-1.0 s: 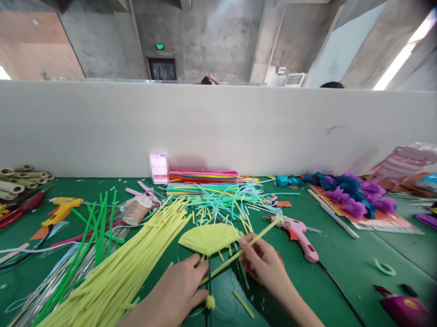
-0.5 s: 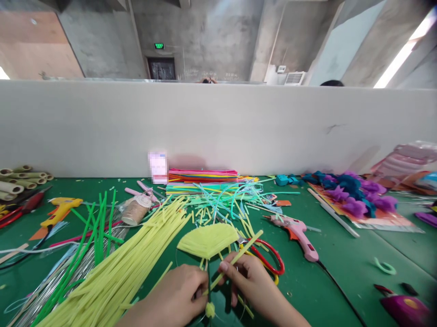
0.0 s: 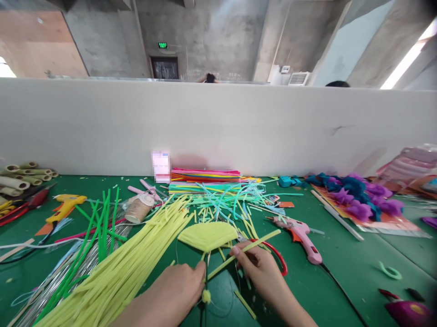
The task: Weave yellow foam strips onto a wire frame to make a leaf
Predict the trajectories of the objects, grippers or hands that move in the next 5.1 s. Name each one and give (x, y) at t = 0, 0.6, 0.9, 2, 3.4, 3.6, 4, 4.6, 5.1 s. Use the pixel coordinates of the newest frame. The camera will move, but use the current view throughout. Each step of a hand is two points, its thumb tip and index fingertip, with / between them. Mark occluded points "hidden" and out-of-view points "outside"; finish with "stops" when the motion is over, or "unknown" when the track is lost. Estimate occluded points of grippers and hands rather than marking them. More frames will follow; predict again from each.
long yellow fuzzy strip: (227, 263) (230, 258) (230, 257) (219, 263) (207, 267) (205, 269) (206, 286) (197, 312) (137, 309)
left hand: (204, 282)/(202, 289) (205, 283)/(201, 293) (204, 287)/(200, 293) (197, 266)/(197, 274) (193, 256)/(196, 262) (187, 256)/(195, 257) (205, 270)/(217, 254) (217, 283)/(224, 276) (214, 289)/(229, 280)
right hand: (233, 248)/(234, 262) (253, 231)/(250, 239) (253, 230)/(250, 239) (237, 243)/(236, 255) (234, 254)/(225, 248) (227, 263)/(219, 263) (219, 274)/(212, 270) (217, 282)/(213, 293) (217, 283)/(210, 293)

